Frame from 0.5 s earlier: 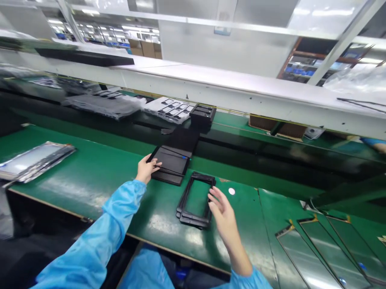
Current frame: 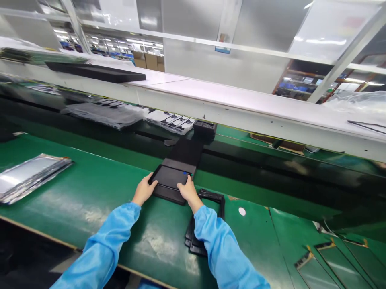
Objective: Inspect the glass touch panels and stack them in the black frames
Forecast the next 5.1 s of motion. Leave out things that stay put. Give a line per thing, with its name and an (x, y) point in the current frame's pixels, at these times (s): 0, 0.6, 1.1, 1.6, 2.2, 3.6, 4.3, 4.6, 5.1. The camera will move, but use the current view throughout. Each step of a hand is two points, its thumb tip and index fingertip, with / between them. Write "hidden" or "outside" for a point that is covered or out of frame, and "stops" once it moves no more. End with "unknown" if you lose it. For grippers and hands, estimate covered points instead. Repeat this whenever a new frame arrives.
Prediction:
glass touch panel with black frame: (171, 177) (153, 176) stops
glass touch panel: (318, 275) (318, 275) outside outside outside outside outside outside outside
black plastic frame: (208, 210) (208, 210) (201, 212) (239, 247) (263, 273) outside outside outside outside
left hand: (154, 177)/(152, 173) (148, 177)/(150, 172) (200, 190)/(197, 188) (226, 219)/(225, 202) (244, 251)/(250, 235) (248, 256)/(241, 235) outside/(261, 254) (237, 254)/(230, 235) (232, 252)/(220, 232)

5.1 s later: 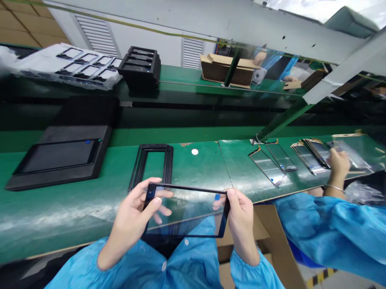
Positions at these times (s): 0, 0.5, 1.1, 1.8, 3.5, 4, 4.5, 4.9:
glass touch panel: (187, 212) (192, 218) (185, 219) (191, 228) (69, 130) (74, 131) stops
glass touch panel: (267, 166) (267, 166) (267, 166) (267, 166) hidden (235, 194) (219, 200) (193, 209)
black plastic frame: (187, 212) (192, 218) (185, 219) (191, 228) (69, 130) (74, 131) stops
black plastic frame: (153, 167) (153, 167) (153, 167) (153, 167) (153, 167) (153, 167) (149, 171) (155, 181)
left hand: (162, 193)/(156, 181) (180, 198)/(187, 195) (182, 196)/(189, 190) (186, 217)/(196, 192) (40, 126)/(38, 126) (110, 135)/(107, 131) (143, 150)/(141, 147) (144, 157)/(149, 145)
right hand: (229, 187)/(219, 198) (217, 200)/(215, 196) (217, 188)/(206, 187) (199, 199)/(194, 200) unknown

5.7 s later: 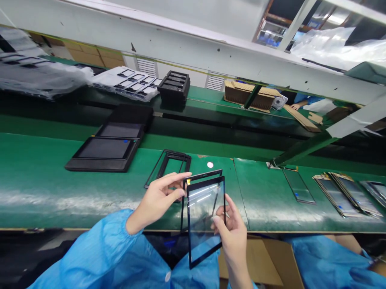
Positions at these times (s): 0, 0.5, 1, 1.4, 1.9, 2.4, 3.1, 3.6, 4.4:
glass touch panel: (206, 221) (207, 218) (206, 218) (206, 216) (202, 233) (202, 238) (199, 220) (204, 232) (194, 232)
black plastic frame: (202, 202) (205, 213) (205, 215) (205, 215) (202, 234) (201, 239) (198, 220) (204, 232) (194, 232)
left hand: (186, 190)/(191, 175) (190, 192)/(192, 177) (190, 192)/(191, 176) (190, 190)/(190, 176) (191, 204)/(193, 191) (198, 221)/(210, 201) (182, 198)/(178, 186) (197, 206)/(201, 206) (196, 202)/(200, 197)
right hand: (216, 215)/(224, 197) (216, 214)/(227, 197) (216, 214)/(227, 196) (216, 216)/(227, 199) (230, 203)/(227, 198) (215, 210)/(209, 208) (242, 208)/(232, 207) (230, 217)/(228, 214) (232, 203)/(220, 209)

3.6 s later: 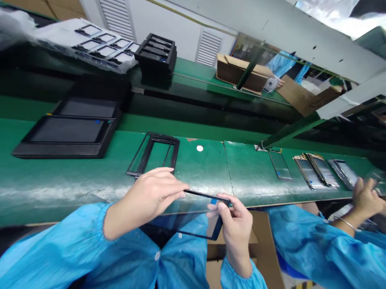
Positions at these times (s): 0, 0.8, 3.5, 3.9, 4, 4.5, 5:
glass touch panel: (192, 215) (180, 216) (99, 88) stops
glass touch panel: (280, 165) (280, 165) hidden (218, 206) (225, 199) (198, 206) (198, 202)
black plastic frame: (192, 215) (180, 216) (99, 88) stops
black plastic frame: (152, 156) (152, 156) (152, 156) (155, 156) (165, 168) (188, 186) (194, 195)
left hand: (184, 192)/(188, 191) (184, 188)/(188, 182) (139, 115)/(137, 118) (147, 139)/(152, 129) (153, 146)/(157, 135) (171, 174)/(175, 158) (176, 180)/(179, 165)
right hand: (219, 200)/(217, 197) (222, 187)/(209, 193) unknown

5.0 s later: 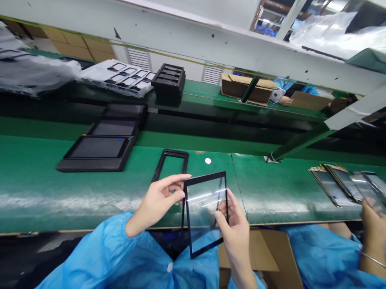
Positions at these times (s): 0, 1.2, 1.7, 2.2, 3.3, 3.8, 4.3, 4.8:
glass touch panel: (207, 214) (204, 214) (204, 213) (199, 226) (195, 212) (196, 213) (197, 222) (189, 222)
black plastic frame: (204, 207) (204, 213) (204, 212) (198, 227) (195, 213) (195, 214) (197, 224) (189, 224)
left hand: (187, 192)/(190, 177) (187, 189)/(188, 174) (188, 188)/(188, 174) (186, 201)/(187, 187) (180, 195)/(174, 184) (178, 195)/(172, 185) (196, 201)/(202, 202) (193, 194)/(201, 188)
right hand: (217, 209)/(225, 191) (214, 210)/(224, 191) (214, 211)/(224, 193) (224, 195)/(220, 188) (236, 194)/(226, 201) (239, 198)/(228, 197) (222, 207)/(219, 203) (222, 200)/(211, 197)

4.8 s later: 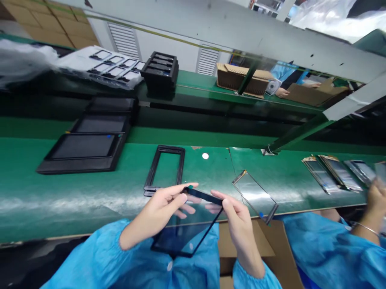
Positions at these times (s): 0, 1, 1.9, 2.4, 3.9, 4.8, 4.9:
glass touch panel: (188, 222) (198, 217) (210, 195) (210, 199) (210, 198) (207, 202) (206, 204)
black plastic frame: (188, 222) (198, 217) (210, 195) (210, 199) (210, 198) (207, 202) (206, 204)
left hand: (191, 192)/(199, 185) (190, 205)/(195, 189) (191, 198)/(193, 191) (192, 220)/(199, 195) (186, 192)/(194, 180) (181, 195)/(188, 182) (188, 196)/(197, 186)
right hand: (222, 197)/(210, 194) (228, 194)/(222, 186) (218, 195)/(224, 180) (219, 196)/(232, 180) (218, 195)/(232, 183) (210, 210)/(211, 201) (204, 213)/(205, 204)

